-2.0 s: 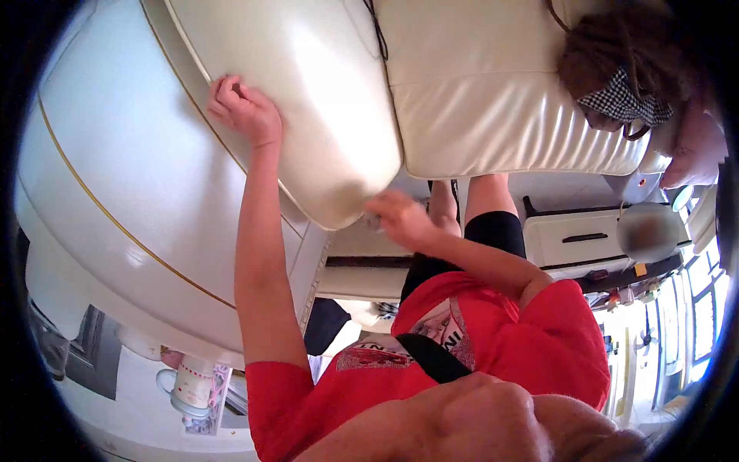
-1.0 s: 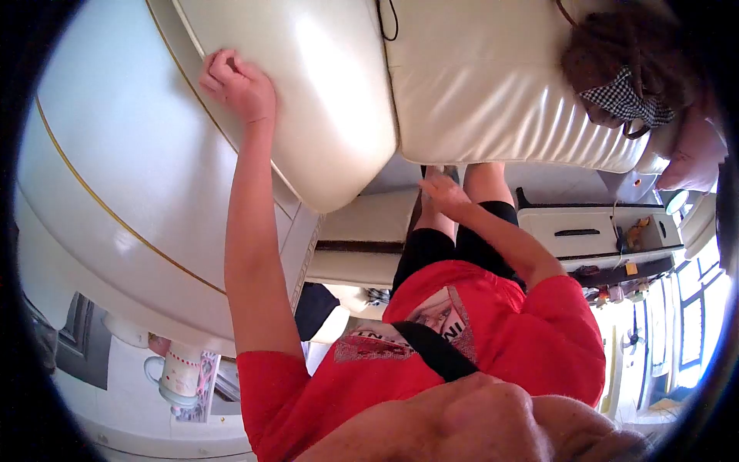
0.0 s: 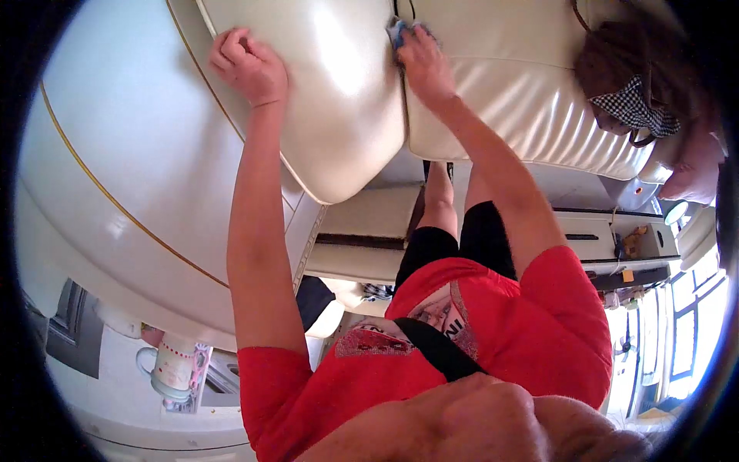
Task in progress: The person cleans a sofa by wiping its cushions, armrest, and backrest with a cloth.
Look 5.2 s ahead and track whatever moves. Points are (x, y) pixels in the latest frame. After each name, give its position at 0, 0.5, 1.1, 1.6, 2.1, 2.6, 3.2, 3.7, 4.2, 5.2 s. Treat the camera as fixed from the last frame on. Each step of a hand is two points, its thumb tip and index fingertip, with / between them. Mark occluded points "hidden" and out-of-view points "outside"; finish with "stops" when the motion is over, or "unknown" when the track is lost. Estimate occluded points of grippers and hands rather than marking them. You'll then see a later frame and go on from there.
blue-gray cleaning cloth: (404, 35) (406, 203) (404, 100) (400, 125) (384, 189) (436, 153) (579, 120) hidden hidden hidden
left hand: (252, 43)/(246, 33) (251, 41)/(245, 31) (253, 42)/(247, 31) (252, 40)/(246, 30) (253, 38)/(245, 29) (251, 40)/(245, 28) (248, 42)/(241, 33) (253, 43)/(243, 34) (253, 42)/(238, 34) (250, 17)/(228, 8)
right hand: (401, 64)/(401, 55) (410, 204)/(403, 201) (403, 113)/(404, 107) (394, 142)/(394, 138) (395, 199)/(393, 196) (431, 168)/(429, 164) (554, 110)/(563, 108) unknown

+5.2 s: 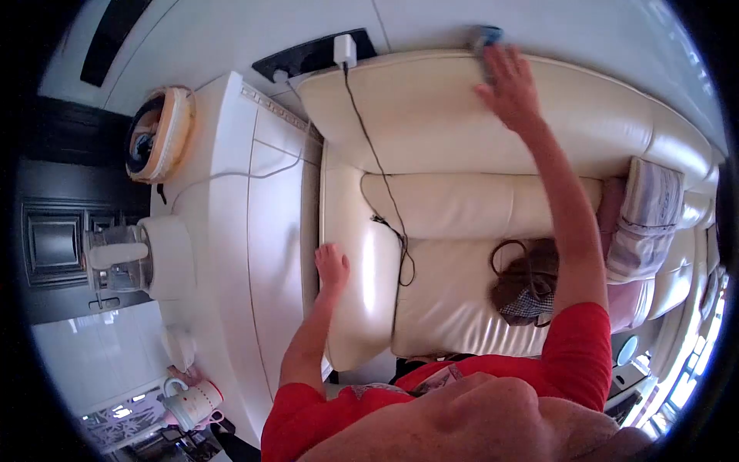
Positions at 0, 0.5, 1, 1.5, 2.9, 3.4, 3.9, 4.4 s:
blue-gray cleaning cloth: (486, 45) (555, 53) (438, 43) (633, 88) (642, 103) (543, 72) (641, 124) (500, 98)
left hand: (343, 259)/(336, 249) (427, 134)/(406, 88) (415, 139)/(406, 92) (413, 136)/(408, 90) (409, 134)/(410, 88) (417, 139)/(413, 89) (408, 137)/(409, 91) (414, 135)/(414, 90)
right hand: (467, 91)/(481, 50) (514, 56)/(532, 60) (428, 68)/(423, 60) (634, 97)/(640, 89) (657, 109)/(659, 106) (514, 87)/(534, 66) (630, 129)/(644, 119) (479, 113)/(482, 89)

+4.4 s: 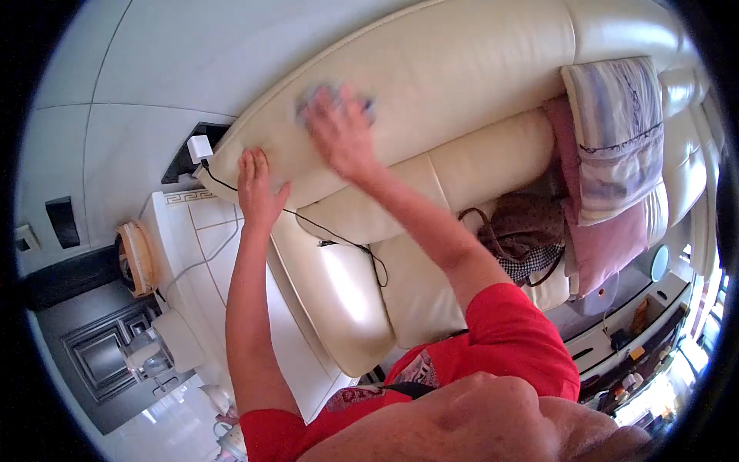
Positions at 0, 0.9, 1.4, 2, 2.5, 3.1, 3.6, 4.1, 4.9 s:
blue-gray cleaning cloth: (335, 105) (384, 107) (541, 92) (356, 178) (468, 112) (336, 162) (261, 94) (220, 147) (223, 146)
black charging cable: (346, 240) (346, 240) (346, 240) (346, 240) (346, 240) (346, 240) (346, 240) (281, 236) (296, 261)
left hand: (284, 183)/(258, 149) (283, 182)/(259, 148) (281, 181)/(260, 148) (283, 181)/(259, 149) (283, 176)/(258, 150) (280, 173)/(255, 151) (292, 209)/(270, 211) (249, 219)/(255, 217) (295, 268)/(304, 266)
right hand: (321, 135)/(308, 113) (357, 129)/(363, 107) (521, 85)/(545, 82) (346, 177)/(359, 167) (450, 107)/(480, 106) (345, 175)/(331, 171) (268, 114)/(271, 107) (235, 152)/(230, 143) (225, 151)/(213, 140)

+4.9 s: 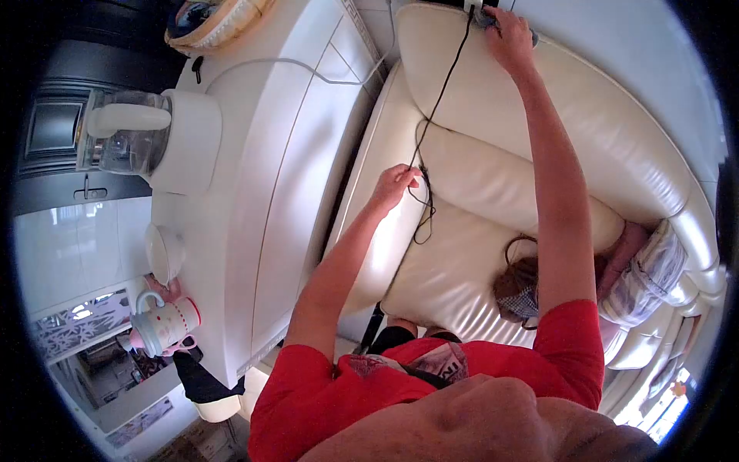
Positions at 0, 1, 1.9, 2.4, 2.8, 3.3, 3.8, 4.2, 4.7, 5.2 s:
blue-gray cleaning cloth: (494, 22) (522, 101) (457, 140) (436, 9) (441, 128) (423, 58) (418, 15) (400, 27) (400, 48) (410, 70)
black charging cable: (413, 164) (508, 176) (432, 156) stops
left hand: (415, 170)/(419, 175) (517, 216)/(521, 178) (347, 199)/(332, 194) (347, 199)/(335, 194) stops
right hand: (491, 26)/(490, 7) (538, 120)/(523, 100) (455, 151)/(456, 137) (438, 25)/(428, 8) (441, 152)/(436, 133) (424, 80)/(420, 58) (422, 12)/(434, 2) (400, 10)/(412, 4) (401, 29)/(402, 23) (408, 83)/(410, 81)

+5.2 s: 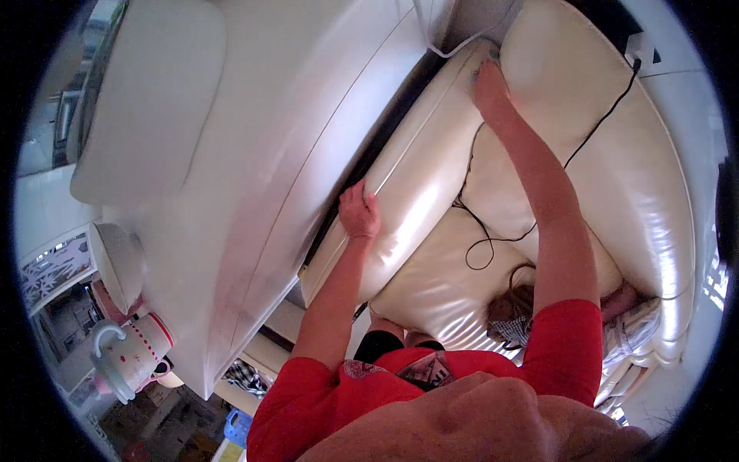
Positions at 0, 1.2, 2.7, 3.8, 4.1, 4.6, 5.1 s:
blue-gray cleaning cloth: (487, 57) (505, 126) (468, 99) (365, 198) (523, 158) (453, 144) (553, 108)
left hand: (372, 192)/(362, 180) (372, 192)/(363, 181) (374, 192)/(365, 182) (345, 196)/(346, 191) (374, 193)/(365, 182) stops
right hand: (480, 71)/(481, 68) (488, 138)/(480, 120) (445, 125)/(456, 108) (362, 213)/(355, 204) (515, 179)/(523, 165) (469, 144)/(471, 130) (533, 126)/(534, 113)

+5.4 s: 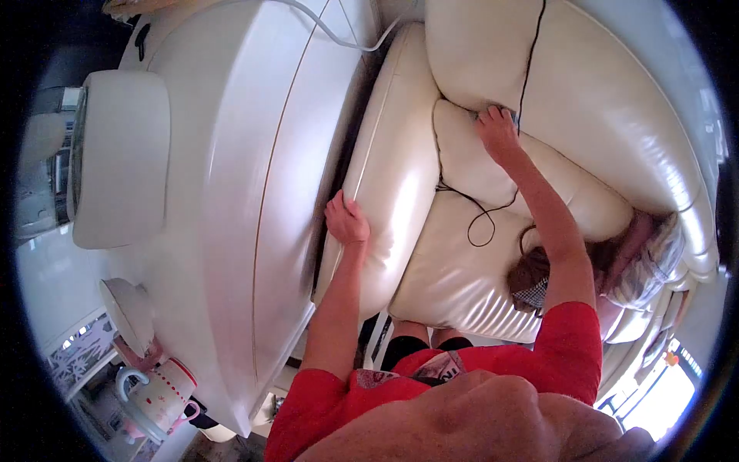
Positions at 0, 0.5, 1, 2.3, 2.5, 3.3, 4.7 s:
blue-gray cleaning cloth: (501, 115) outside (467, 116) (548, 25) (550, 20) (669, 123) (668, 192)
left hand: (350, 199)/(341, 193) (351, 198)/(341, 191) (352, 201)/(338, 194) (366, 336)/(366, 337) (368, 333)/(368, 334) (382, 323)/(380, 323) (381, 328)/(375, 325)
right hand: (482, 129)/(481, 121) (508, 12)/outside (481, 129)/(476, 115) outside (543, 0)/outside (674, 110)/(673, 105) (662, 183)/(668, 192)

